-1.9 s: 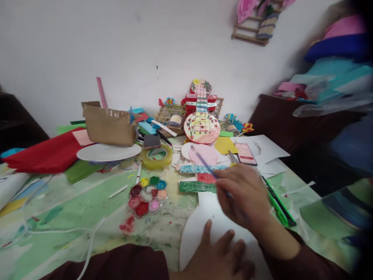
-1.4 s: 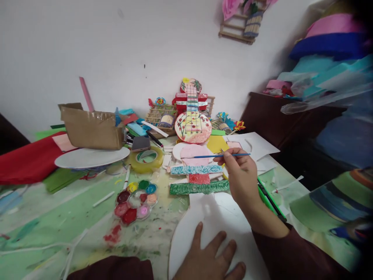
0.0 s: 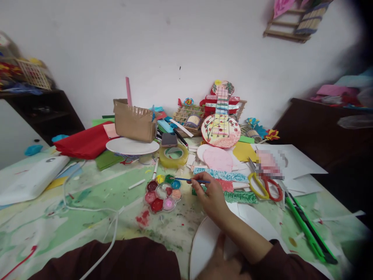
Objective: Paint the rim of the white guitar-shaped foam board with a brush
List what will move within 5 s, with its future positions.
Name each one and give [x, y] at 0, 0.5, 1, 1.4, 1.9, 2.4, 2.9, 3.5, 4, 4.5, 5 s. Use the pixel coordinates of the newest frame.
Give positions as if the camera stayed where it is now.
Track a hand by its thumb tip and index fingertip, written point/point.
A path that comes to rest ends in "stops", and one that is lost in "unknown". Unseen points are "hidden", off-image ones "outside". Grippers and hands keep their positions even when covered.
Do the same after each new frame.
thin blue paintbrush: [190, 180] [188, 179] [249, 200] [245, 200] [247, 201] [250, 201] [252, 203] [253, 202] [258, 200] [261, 196] [253, 199]
left hand: outside/[272, 278] outside outside outside outside stops
right hand: [193, 180]/[191, 182] [193, 178]/[192, 181] [250, 196]/[249, 200] [249, 199]/[246, 203] [251, 199]/[249, 204] [255, 199]/[253, 205] [258, 200]/[256, 207] [257, 200]/[256, 206] [259, 197]/[258, 201] [262, 196]/[257, 197] [253, 197]/[252, 202]

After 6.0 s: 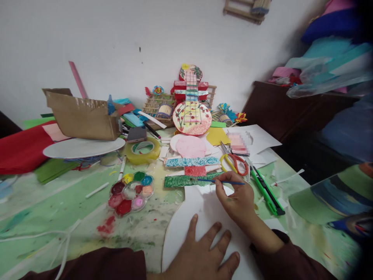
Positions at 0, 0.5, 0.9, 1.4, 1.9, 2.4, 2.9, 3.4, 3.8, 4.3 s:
thin blue paintbrush: [217, 181] [220, 179] [224, 177] [222, 178] [225, 177] [219, 178] [211, 181] [214, 179] [215, 178] [220, 177]
left hand: [234, 270]/[237, 258] [233, 269]/[238, 257] [235, 270]/[238, 257] [233, 269]/[237, 258] [233, 269]/[238, 256] [234, 269]/[237, 256] [237, 268]/[239, 258] [235, 269]/[239, 257] [234, 271]/[240, 259] [230, 264]/[241, 249]
right hand: [218, 179]/[218, 183] [220, 177]/[222, 182] [223, 174]/[226, 178] [221, 175]/[223, 179] [222, 174]/[225, 178] [218, 176]/[221, 179] [211, 179]/[212, 184] [214, 176]/[215, 181] [214, 175]/[215, 180] [220, 173]/[221, 179]

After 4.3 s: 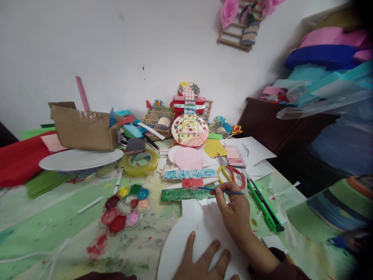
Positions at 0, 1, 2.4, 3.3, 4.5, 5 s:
thin blue paintbrush: [217, 191] [206, 195] [210, 199] [228, 189] [207, 204] [218, 199]
left hand: outside/[241, 272] outside/[237, 279] stops
right hand: [217, 187]/[218, 192] [206, 195]/[205, 198] [210, 196]/[209, 201] [225, 187]/[226, 191] [207, 202]/[206, 208] [216, 197]/[216, 203]

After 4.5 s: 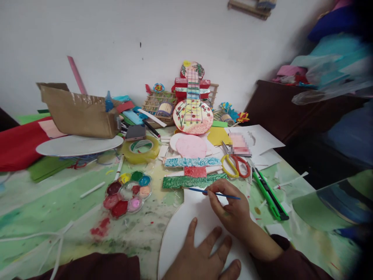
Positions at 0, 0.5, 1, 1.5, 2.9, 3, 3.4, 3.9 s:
thin blue paintbrush: [211, 193] [222, 188] [241, 173] [240, 172] [228, 178] [230, 179] [217, 184] [212, 183]
left hand: [235, 277]/[240, 266] [236, 275]/[240, 265] [231, 274]/[239, 263] [233, 276]/[242, 264] [232, 274]/[239, 263] [232, 275]/[238, 263] [236, 273]/[238, 259] [239, 268]/[236, 251]
right hand: [210, 191]/[209, 197] [220, 186]/[220, 192] [238, 170]/[237, 174] [240, 169]/[240, 172] [228, 174]/[229, 180] [230, 175]/[228, 182] [218, 183]/[216, 185] [212, 182]/[210, 185]

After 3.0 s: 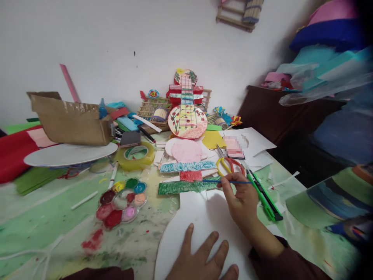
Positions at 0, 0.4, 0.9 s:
thin blue paintbrush: [224, 182] [212, 188] [207, 187]
left hand: outside/[236, 267] [234, 279]/[236, 263] [237, 273]/[234, 255]
right hand: [224, 178]/[223, 185] [212, 186]/[211, 189] [207, 186]/[206, 189]

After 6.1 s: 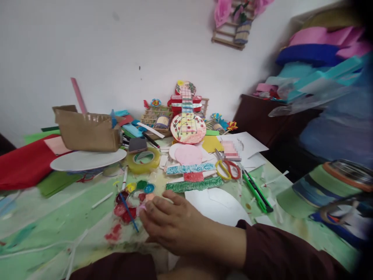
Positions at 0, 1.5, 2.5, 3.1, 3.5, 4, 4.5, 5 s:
white guitar-shaped foam board: [202, 206] [205, 216] [204, 212] [214, 199] [208, 193] [209, 197] stops
left hand: outside/[233, 267] [192, 214]/[185, 217] [191, 206]/[188, 208] [201, 211]/[196, 204] [197, 206]/[193, 199] [201, 211]/[196, 207] [195, 212]/[190, 207] [194, 211]/[188, 210]
right hand: [147, 238]/[141, 216] [230, 195]/[230, 202] [227, 200]/[228, 216] [239, 193]/[241, 207] [238, 191]/[233, 200] [235, 194]/[233, 203] [234, 195]/[232, 203] [232, 198]/[233, 208]

